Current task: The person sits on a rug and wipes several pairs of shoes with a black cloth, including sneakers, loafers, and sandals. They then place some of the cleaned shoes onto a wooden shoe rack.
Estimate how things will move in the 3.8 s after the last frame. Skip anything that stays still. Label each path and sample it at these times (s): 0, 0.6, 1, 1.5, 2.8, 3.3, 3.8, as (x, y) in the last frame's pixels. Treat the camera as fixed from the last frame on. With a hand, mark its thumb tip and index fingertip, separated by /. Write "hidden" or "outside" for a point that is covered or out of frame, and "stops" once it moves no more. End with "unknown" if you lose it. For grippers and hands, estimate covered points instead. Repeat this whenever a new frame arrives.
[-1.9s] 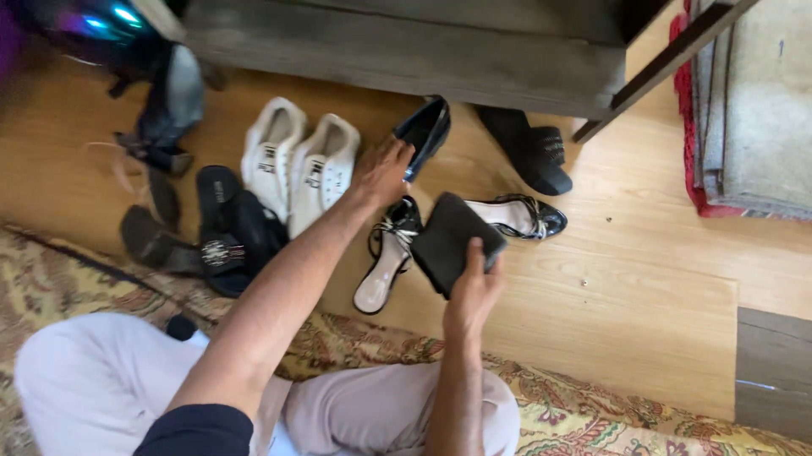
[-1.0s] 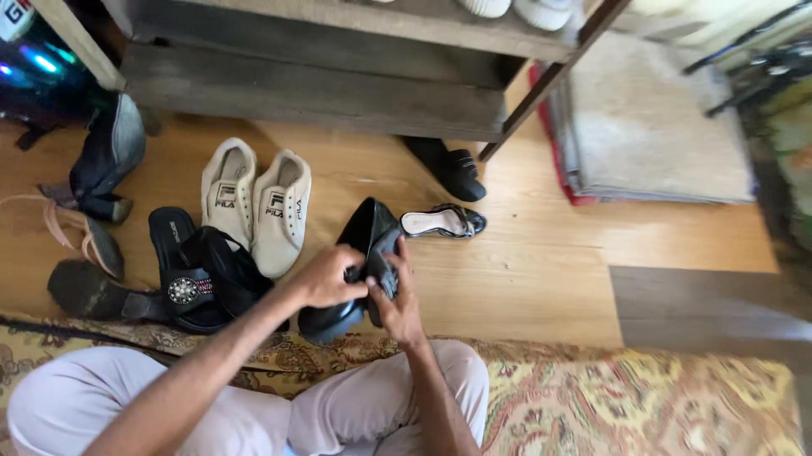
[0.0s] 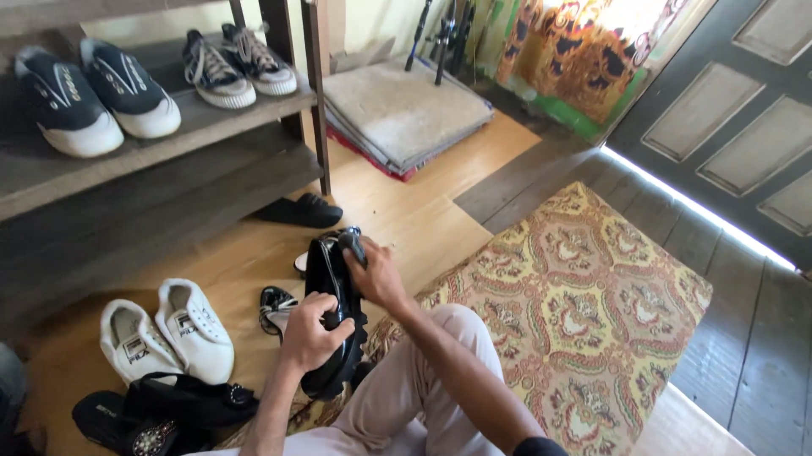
black chunky loafer: (330, 314) (351, 310) (353, 294) (351, 281) (335, 295) (348, 297) (333, 294)
black wiping cloth: (354, 247) (374, 257) (380, 260) (376, 252) (361, 268) (370, 261) (361, 270)
left hand: (353, 322)/(328, 325) (369, 315)/(349, 318) (367, 302)/(351, 301) (364, 289)/(351, 289) (353, 297)/(338, 303) (364, 311)/(348, 313) (348, 312)/(338, 311)
right hand: (335, 256)/(340, 250) (370, 263)/(366, 247) (376, 265)/(368, 253) (375, 261)/(367, 247) (359, 280)/(350, 263) (367, 264)/(363, 251) (360, 283)/(352, 265)

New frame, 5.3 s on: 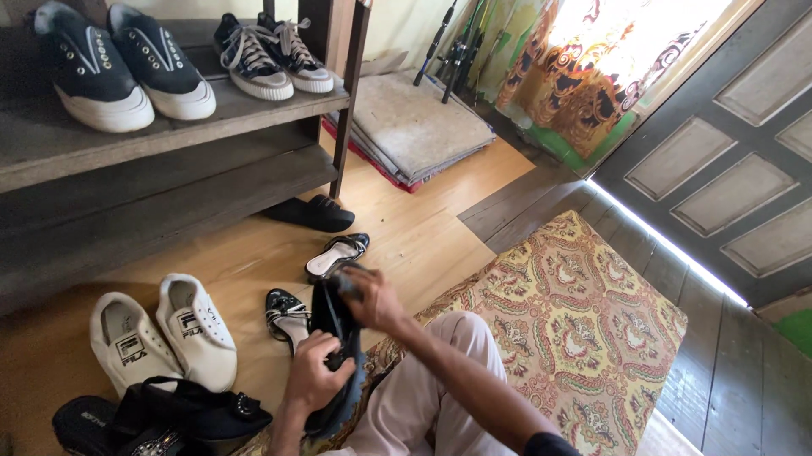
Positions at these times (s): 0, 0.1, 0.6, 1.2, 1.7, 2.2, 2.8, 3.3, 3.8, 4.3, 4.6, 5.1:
black chunky loafer: (335, 355) (333, 354) (312, 351) (301, 350) (293, 342) (295, 344) (286, 347) (273, 351) (268, 351) (254, 354) (267, 352) (269, 352)
black wiping cloth: (348, 281) (347, 280) (316, 293) (325, 332) (311, 304) (307, 287) (290, 286) (284, 326) (281, 318) (272, 337) (274, 302) (287, 325)
left hand: (349, 357)/(332, 364) (350, 358)/(332, 363) (325, 348)/(307, 357) (314, 350)/(299, 357) (297, 339)/(280, 352) (301, 337)/(282, 354) (293, 341)/(274, 359) (262, 342)/(250, 361) (245, 343)/(263, 351) (231, 342)/(243, 367) (252, 340)/(259, 365) (251, 334)/(252, 365)
right hand: (342, 286)/(340, 294) (341, 287)/(338, 271) (322, 315)/(304, 287) (322, 348)/(314, 323) (323, 334)/(298, 299) (310, 312)/(294, 287) (295, 306)/(278, 288) (286, 347)/(275, 334) (290, 342)/(267, 317) (283, 363)/(258, 341) (283, 326)/(261, 301) (292, 344)/(271, 328)

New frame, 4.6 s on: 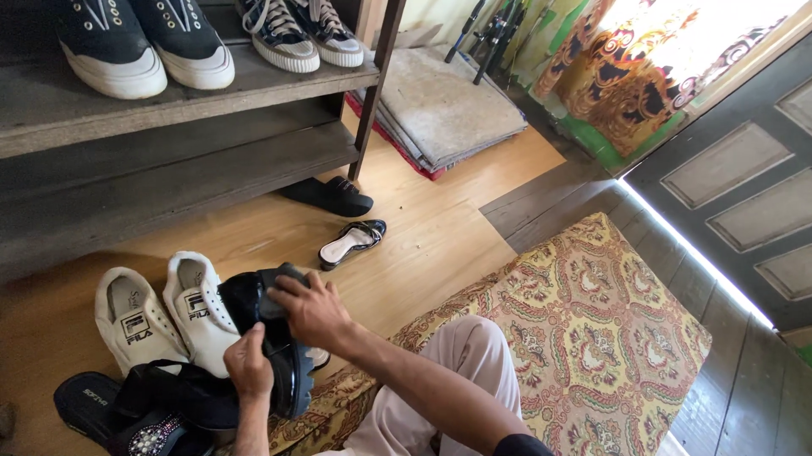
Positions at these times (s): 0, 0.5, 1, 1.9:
black chunky loafer: (272, 339) (274, 339) (288, 347) (279, 343)
black wiping cloth: (282, 290) (294, 316) (300, 307) (282, 296)
left hand: (257, 326)/(262, 352) (256, 320)/(255, 351) (276, 329)/(284, 350) (257, 325)/(276, 343)
right hand: (289, 316)/(269, 288) (297, 336)/(277, 318) (308, 330)/(288, 305) (292, 324)/(266, 297)

